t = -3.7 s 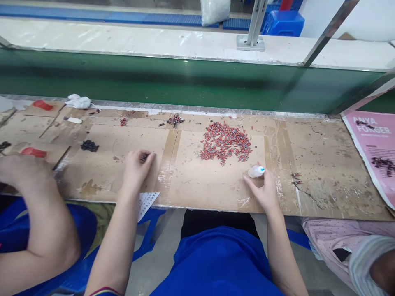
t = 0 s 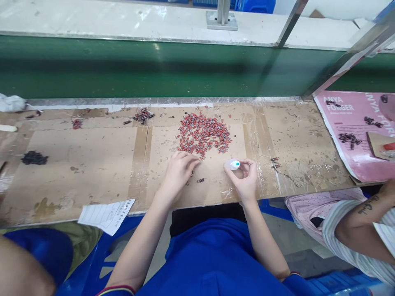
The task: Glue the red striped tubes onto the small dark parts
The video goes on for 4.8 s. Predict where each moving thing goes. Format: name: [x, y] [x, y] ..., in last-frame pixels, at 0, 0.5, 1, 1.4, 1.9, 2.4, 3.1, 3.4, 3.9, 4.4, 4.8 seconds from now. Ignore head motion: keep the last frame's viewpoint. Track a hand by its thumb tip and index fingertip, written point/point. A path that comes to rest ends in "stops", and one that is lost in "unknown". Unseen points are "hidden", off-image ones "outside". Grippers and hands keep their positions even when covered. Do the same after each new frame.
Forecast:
small glue bottle with blue nozzle: [233, 165] [230, 164] [230, 164] [230, 164] [230, 164] [230, 164] [230, 164] [230, 164] [230, 164] [236, 166] [225, 172]
small dark part: [201, 180] [201, 180] [201, 179] [202, 179] [204, 181] [206, 181] [205, 183] [216, 182] [270, 157] stops
small dark part: hidden hidden hidden hidden [192, 172] [192, 172] [192, 172] [192, 172] [191, 172] [201, 175] [202, 176]
red striped tube: hidden [199, 162] [208, 177] [207, 179] [207, 181] [208, 181] [208, 182] [218, 181] [271, 159] stops
left hand: [199, 162]/[199, 163] [198, 163]/[200, 166] [199, 180]/[200, 177] [197, 179]/[200, 180] [202, 183]/[204, 181] [204, 185]/[206, 182] [206, 184]/[206, 184] [216, 185]/[215, 181] [193, 176]/[190, 174] [197, 177]/[200, 177] [198, 178]/[200, 177]
right hand: [226, 169]/[241, 163] [214, 180]/[217, 175] [208, 178]/[207, 178] [209, 180]/[206, 181] [209, 182]/[206, 183] [209, 183]/[207, 185] [209, 184]/[207, 182] [221, 184]/[217, 181] [238, 169]/[246, 157] [234, 170]/[235, 166] [222, 171]/[224, 172]

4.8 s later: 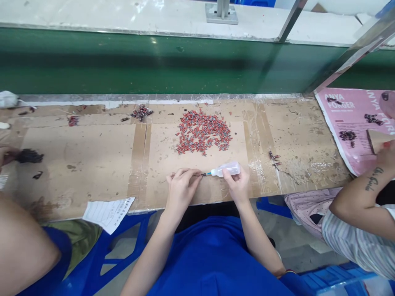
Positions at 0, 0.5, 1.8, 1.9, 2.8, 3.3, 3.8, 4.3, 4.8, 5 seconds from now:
small glue bottle with blue nozzle: [226, 170] [225, 169] [226, 170] [226, 169] [241, 162] stops
red striped tube: hidden hidden hidden hidden [205, 152] [212, 171] [211, 172] [209, 174] stops
left hand: [198, 176]/[201, 175] [200, 177]/[203, 177] [198, 176]/[199, 172] [198, 176]/[199, 172] [203, 152]/[204, 155] [207, 169]/[210, 176] [200, 175]/[201, 175] [206, 177]/[206, 176] stops
right hand: [223, 169]/[225, 170] [220, 168]/[222, 171] [222, 168]/[223, 170] [222, 167]/[223, 170] [236, 173]/[254, 165] [213, 173]/[210, 173] [211, 172]/[211, 174] [210, 174]/[210, 176] [213, 175]/[214, 177] [211, 176]/[213, 179]

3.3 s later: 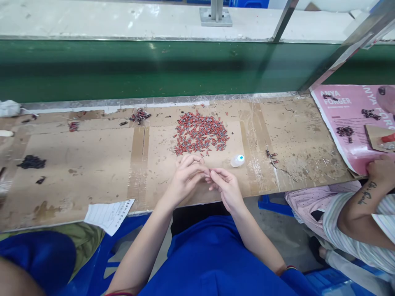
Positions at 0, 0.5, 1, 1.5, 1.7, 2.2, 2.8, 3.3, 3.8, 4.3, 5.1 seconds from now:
small dark part: [200, 175] [201, 175] [204, 175] [206, 176] [206, 177] [206, 179] [206, 179] [209, 181] [209, 181] [211, 185] [260, 163]
red striped tube: [209, 171] [209, 172] [207, 174] [208, 175] [208, 176] [207, 178] [208, 177] [211, 180] [210, 180] [212, 184] [262, 162]
left hand: [205, 169]/[207, 175] [198, 176]/[199, 176] [203, 177]/[203, 176] [205, 179]/[205, 178] [205, 179]/[205, 178] [208, 183]/[206, 179] [205, 183]/[205, 181] [210, 183]/[209, 183] [209, 183]/[210, 182] [211, 187]/[212, 186] [186, 181]/[181, 181]
right hand: [210, 173]/[207, 173] [209, 172]/[209, 174] [207, 173]/[208, 176] [209, 175]/[211, 177] [208, 176]/[210, 178] [209, 177]/[210, 180] [210, 181]/[209, 184] [211, 184]/[211, 179] [212, 183]/[209, 179] [213, 187]/[213, 178] [228, 167]/[235, 155]

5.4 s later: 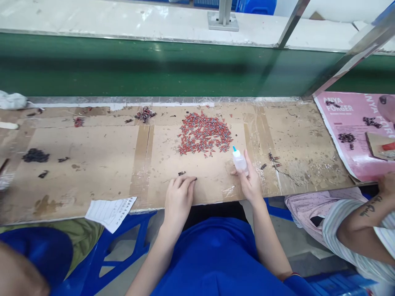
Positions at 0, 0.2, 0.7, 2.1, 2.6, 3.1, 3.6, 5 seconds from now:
small glue bottle with blue nozzle: [239, 161] [234, 169] [230, 172] [226, 172] [227, 172] [233, 164] [237, 172] [237, 171]
small dark part: [195, 179] [205, 178] [207, 177] [206, 177] [206, 178] [204, 178] [204, 178] [211, 179]
red striped tube: hidden hidden hidden hidden hidden hidden [209, 156] [214, 178]
left hand: [193, 181]/[196, 179] [203, 180]/[206, 178] [203, 180]/[205, 179] [202, 180]/[204, 179] [202, 179]/[205, 180] [202, 168]/[203, 164] [204, 159]/[207, 161] [212, 183]/[212, 179]
right hand: [236, 168]/[238, 154] [232, 172]/[236, 161] [224, 172]/[226, 175] [223, 172]/[223, 173] [224, 171]/[224, 173] [227, 171]/[238, 166] [229, 176]/[245, 164] [215, 178]/[216, 180]

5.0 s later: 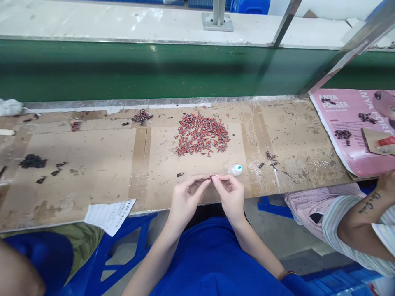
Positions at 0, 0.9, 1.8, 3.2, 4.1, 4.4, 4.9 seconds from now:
small glue bottle with blue nozzle: [235, 169] [235, 169] [235, 169] [236, 170] [221, 172] stops
small dark part: [209, 178] [209, 184] [215, 189] [275, 155] stops
small dark part: [180, 174] [180, 174] [180, 174] [200, 177] stops
red striped tube: [211, 178] [211, 182] [218, 188] [277, 153] stops
left hand: [210, 182]/[210, 179] [209, 188]/[210, 185] [218, 190]/[217, 190] [199, 178]/[199, 174] [199, 177]/[201, 176] stops
right hand: [212, 178]/[214, 180] [213, 185]/[215, 187] [220, 191]/[217, 189] [234, 170]/[232, 167] [218, 170]/[219, 173] stops

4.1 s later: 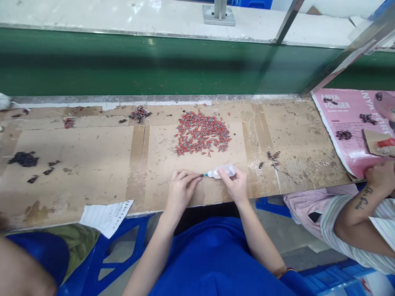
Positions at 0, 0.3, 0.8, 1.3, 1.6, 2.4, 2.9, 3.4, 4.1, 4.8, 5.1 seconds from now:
small glue bottle with blue nozzle: [222, 173] [223, 172] [222, 172] [233, 168] [235, 163] [237, 167] stops
small dark part: [202, 175] [202, 175] [202, 176] [202, 175] [200, 176] [200, 176] [200, 176] [206, 178] [209, 179] [210, 180] [211, 182]
red striped tube: hidden hidden hidden hidden hidden [209, 180] [213, 173] [208, 174] [210, 176] [212, 179] [212, 180]
left hand: [199, 177]/[201, 176] [199, 177]/[201, 177] [200, 177]/[201, 177] [200, 178]/[200, 177] [199, 167]/[201, 166] [208, 183]/[206, 187] [201, 176]/[201, 174] [207, 181]/[203, 179] [211, 185]/[206, 180] [213, 185]/[208, 182] [214, 187]/[210, 184]
right hand: [218, 170]/[219, 173] [219, 170]/[219, 173] [218, 171]/[219, 174] [230, 167]/[228, 168] [228, 167]/[239, 161] [209, 180]/[206, 181] [213, 174]/[211, 173] [210, 174]/[206, 170] [210, 177]/[206, 172] [212, 180]/[212, 177] [211, 184]/[212, 179]

